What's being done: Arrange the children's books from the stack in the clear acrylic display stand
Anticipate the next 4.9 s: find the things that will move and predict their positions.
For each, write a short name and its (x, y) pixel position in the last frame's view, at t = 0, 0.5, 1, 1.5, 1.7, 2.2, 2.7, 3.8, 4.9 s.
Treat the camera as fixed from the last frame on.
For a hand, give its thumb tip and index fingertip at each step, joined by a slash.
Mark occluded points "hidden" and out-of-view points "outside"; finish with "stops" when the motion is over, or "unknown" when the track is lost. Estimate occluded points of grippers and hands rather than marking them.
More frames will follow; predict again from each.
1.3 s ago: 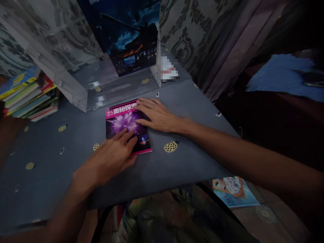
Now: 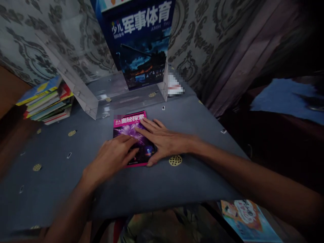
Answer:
pink and purple children's book: (133, 138) (133, 139) (134, 140) (134, 140) (133, 140) (132, 139) (131, 130) (153, 127) (148, 131)
left hand: (136, 148)/(137, 144) (130, 131)/(127, 120) (129, 130)/(126, 120) (124, 127)/(119, 118) (119, 124)/(117, 116) (117, 125)/(119, 118) (115, 125)/(118, 115) (129, 146)/(144, 137) (121, 125)/(128, 120)
right hand: (146, 167)/(133, 128) (140, 156)/(134, 130) (139, 131)/(139, 116) (139, 131)/(139, 117) (140, 131)/(140, 118) (141, 130)/(142, 109) (140, 126)/(141, 126) unknown

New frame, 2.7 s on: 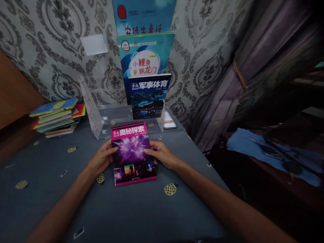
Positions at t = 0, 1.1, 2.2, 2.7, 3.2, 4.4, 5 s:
pink and purple children's book: (133, 153) (152, 153) (146, 156) (129, 169) (123, 168) (120, 167) (121, 165)
left hand: (120, 147)/(123, 138) (129, 169)/(143, 161) (123, 148)/(130, 143) (124, 147)/(130, 144) (125, 148)/(133, 143) (121, 147)/(125, 142) (141, 148)/(134, 144)

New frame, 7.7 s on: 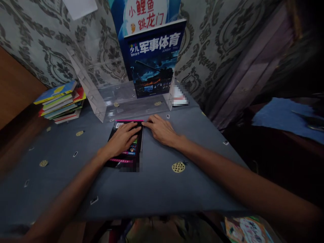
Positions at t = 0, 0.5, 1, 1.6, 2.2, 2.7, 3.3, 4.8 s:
pink and purple children's book: (125, 143) (124, 144) (125, 142) (124, 142) (124, 143) (124, 142) (131, 146) (134, 140)
left hand: (136, 135)/(142, 128) (134, 174)/(141, 153) (139, 167)/(141, 158) (136, 164)/(141, 159) (114, 143)/(118, 141) (111, 142)/(115, 137) (111, 149)/(122, 143) (125, 140)/(129, 134)
right hand: (151, 126)/(141, 125) (150, 126)/(141, 125) (148, 133)/(138, 133) (146, 155)/(139, 160) (141, 166)/(137, 164) (140, 173)/(134, 161) (140, 161)/(136, 150) (157, 139)/(142, 134)

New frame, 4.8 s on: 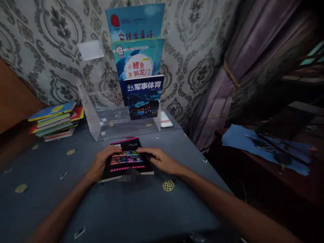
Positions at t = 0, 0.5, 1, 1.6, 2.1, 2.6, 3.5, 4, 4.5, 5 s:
pink and purple children's book: (127, 159) (128, 159) (136, 156) (138, 157) (137, 155) stops
left hand: (118, 158)/(122, 152) (118, 158)/(123, 152) (122, 155)/(131, 147) (123, 157)/(133, 147) (124, 156)/(132, 145) (124, 155)/(132, 144) (125, 159)/(134, 149) (126, 159)/(134, 150) (125, 159)/(133, 150) (124, 157)/(133, 150)
right hand: (148, 158)/(134, 152) (138, 157)/(130, 149) (142, 156)/(136, 145) (142, 156)/(137, 147) (142, 154)/(136, 146) (143, 156)/(136, 148) stops

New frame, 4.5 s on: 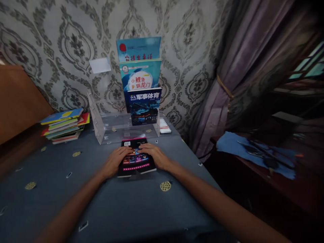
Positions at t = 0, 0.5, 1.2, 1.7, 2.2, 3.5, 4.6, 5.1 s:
pink and purple children's book: (136, 157) (136, 157) (135, 157) (137, 159) (138, 157) (139, 128) (146, 101) (146, 106)
left hand: (126, 161)/(134, 153) (125, 159)/(133, 153) (126, 159)/(134, 153) (125, 160)/(135, 154) (126, 161)/(135, 153) (133, 133)/(134, 127) (134, 104)/(133, 98) (134, 107)/(132, 106)
right hand: (142, 160)/(136, 153) (143, 158)/(136, 152) (142, 158)/(137, 152) (144, 159)/(138, 153) (147, 158)/(141, 153) (146, 128)/(141, 123) (155, 98)/(153, 92) (156, 105)/(154, 100)

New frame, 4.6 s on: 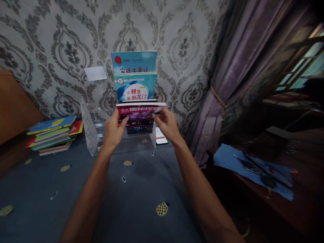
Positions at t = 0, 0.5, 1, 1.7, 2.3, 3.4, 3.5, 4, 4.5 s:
left hand: (128, 117)/(127, 110) (129, 119)/(127, 118) (128, 123)/(125, 122) (128, 124)/(126, 124) (128, 125)/(126, 124) (115, 119)/(111, 110) (111, 117)/(109, 110) (115, 136)/(105, 150) (95, 132)/(92, 139)
right hand: (151, 113)/(148, 105) (152, 117)/(149, 112) (153, 120)/(151, 115) (155, 119)/(150, 117) (155, 120)/(151, 118) (171, 109)/(164, 107) (175, 109)/(166, 109) (138, 144)/(135, 155) (115, 171)/(109, 179)

